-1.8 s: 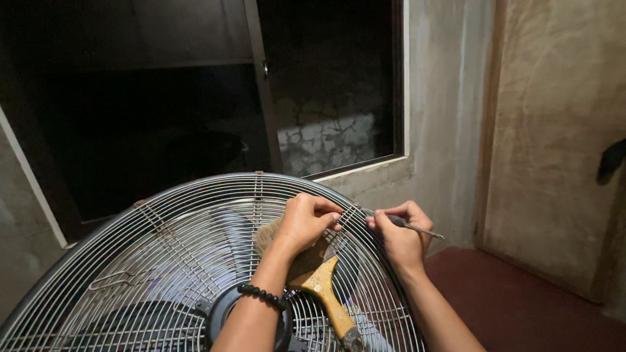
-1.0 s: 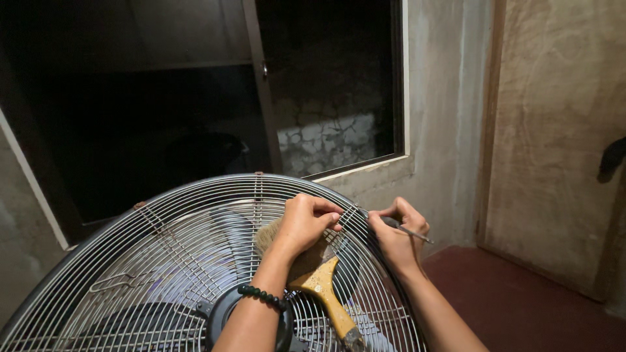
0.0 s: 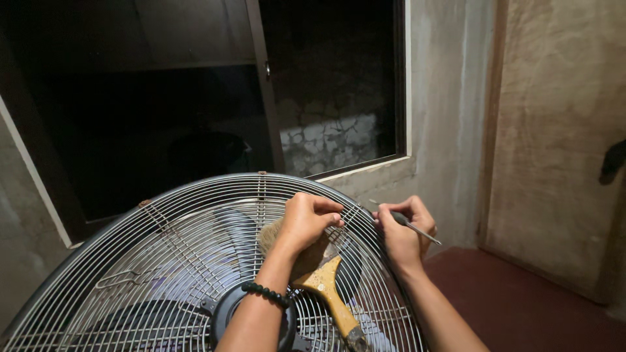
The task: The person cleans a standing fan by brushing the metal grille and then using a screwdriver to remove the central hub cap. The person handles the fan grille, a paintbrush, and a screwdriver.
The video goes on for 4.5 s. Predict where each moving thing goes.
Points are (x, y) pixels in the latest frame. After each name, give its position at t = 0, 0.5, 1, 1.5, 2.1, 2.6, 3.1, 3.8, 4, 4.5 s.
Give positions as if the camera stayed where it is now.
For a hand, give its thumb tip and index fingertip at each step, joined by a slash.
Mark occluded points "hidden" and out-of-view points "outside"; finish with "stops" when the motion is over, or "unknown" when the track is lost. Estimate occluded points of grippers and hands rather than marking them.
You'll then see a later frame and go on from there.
double-ended screwdriver with dark grip: (402, 219) (386, 214) (386, 218) (405, 208) (406, 189) (401, 194) (397, 181) (399, 184) (400, 182) (382, 171)
right hand: (382, 204)/(389, 211) (369, 203)/(380, 209) (367, 205)/(377, 210) (388, 201)/(395, 198) (393, 194)/(407, 162) (404, 193)/(398, 175) (401, 172)/(387, 181) (390, 179)/(391, 178) (390, 178)/(390, 179) (367, 170)/(375, 171)

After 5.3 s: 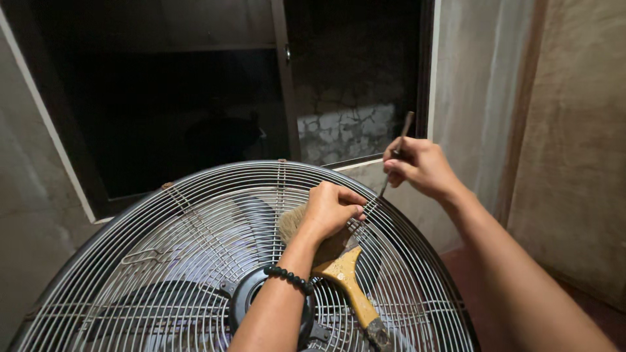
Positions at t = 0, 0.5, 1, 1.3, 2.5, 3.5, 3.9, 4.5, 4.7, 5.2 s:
double-ended screwdriver with dark grip: (395, 156) (405, 160) (402, 159) (409, 161) (408, 161) (404, 165) (394, 160) (403, 162) (413, 170) (412, 161)
right hand: (385, 162)/(385, 161) (388, 168)/(399, 166) (392, 171)/(393, 169) (398, 168)/(401, 159) (419, 136)/(412, 143) (437, 127)/(416, 156) (414, 121)/(402, 156) (404, 141)/(394, 151) (418, 141)/(405, 150) (435, 122)/(412, 150)

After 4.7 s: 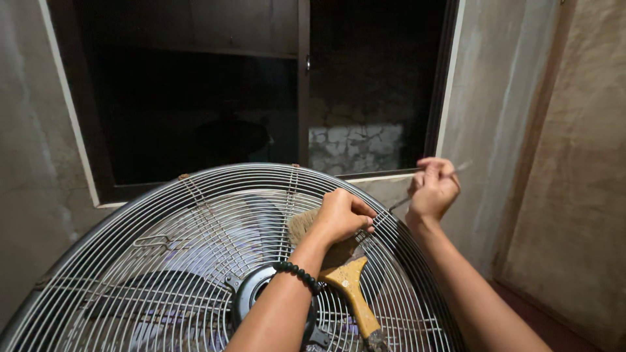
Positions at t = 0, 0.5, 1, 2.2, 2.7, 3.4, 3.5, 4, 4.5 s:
double-ended screwdriver with dark grip: (428, 186) (428, 177) (414, 177) (413, 173) (414, 177) (415, 176) (413, 175) (412, 179) (418, 178)
right hand: (436, 158)/(423, 166) (454, 142)/(429, 166) (429, 145)/(409, 174) (406, 175)/(405, 181) (411, 183)/(407, 178) (407, 181)/(412, 178) (405, 179)/(409, 176) (408, 187)/(405, 183) (407, 180)/(418, 176)

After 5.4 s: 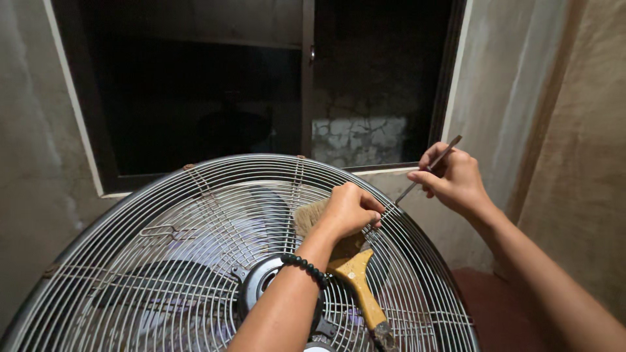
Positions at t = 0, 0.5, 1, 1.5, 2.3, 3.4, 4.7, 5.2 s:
double-ended screwdriver with dark grip: (426, 170) (426, 170) (427, 172) (419, 168) (424, 169) (427, 172) (467, 207) (537, 303)
left hand: (375, 215)/(381, 208) (376, 215)/(382, 209) (375, 216)/(381, 210) (376, 215)/(382, 209) (376, 214)/(382, 207) (379, 216)/(385, 209) (377, 214)/(385, 203) (457, 282)/(469, 273)
right hand: (409, 173)/(422, 169) (413, 176)/(418, 171) (410, 176)/(421, 173) (407, 175)/(412, 173) (412, 170)/(418, 171) (419, 178)/(420, 175) (446, 227)/(451, 218) (522, 308)/(527, 297)

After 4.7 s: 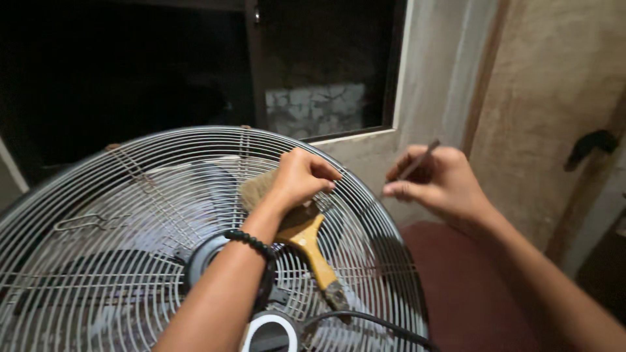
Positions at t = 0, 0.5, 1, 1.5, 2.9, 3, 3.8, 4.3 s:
double-ended screwdriver with dark grip: (409, 170) (471, 252) (507, 244) (512, 239) (479, 243) (479, 242) (476, 237) (470, 239)
left hand: (330, 185)/(337, 174) (405, 242)/(416, 233) (418, 267)/(431, 261) (418, 267)/(430, 263) (419, 265)/(422, 256) (419, 266)/(425, 258) (418, 263)/(419, 255) (414, 265)/(418, 255)
right hand: (391, 191)/(396, 182) (459, 258)/(463, 248) (497, 242)/(502, 238) (498, 237)/(504, 232) (466, 242)/(476, 238) (466, 242)/(476, 237) (463, 238)/(471, 232) (463, 245)/(462, 234)

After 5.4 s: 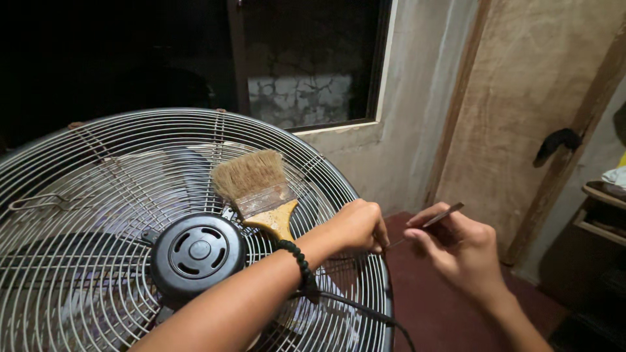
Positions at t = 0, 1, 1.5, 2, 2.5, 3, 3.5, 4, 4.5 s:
double-ended screwdriver with dark grip: (423, 227) (428, 225) (423, 224) (430, 227) (425, 231) (423, 231) (428, 236) (428, 243) (430, 241)
left hand: (380, 251)/(388, 242) (378, 254)/(382, 242) (376, 250)/(381, 242) (383, 255)/(382, 244) (378, 253)/(382, 242) (381, 251)/(386, 243) (374, 244)/(384, 243) (368, 250)/(385, 238) outside/(278, 340)
right hand: (414, 233)/(416, 225) (420, 228)/(420, 222) (411, 226)/(421, 219) (413, 232)/(420, 221) (408, 231)/(414, 218) (415, 241)/(411, 228) (414, 236)/(418, 229) (415, 248)/(414, 239) (418, 239)/(425, 233)

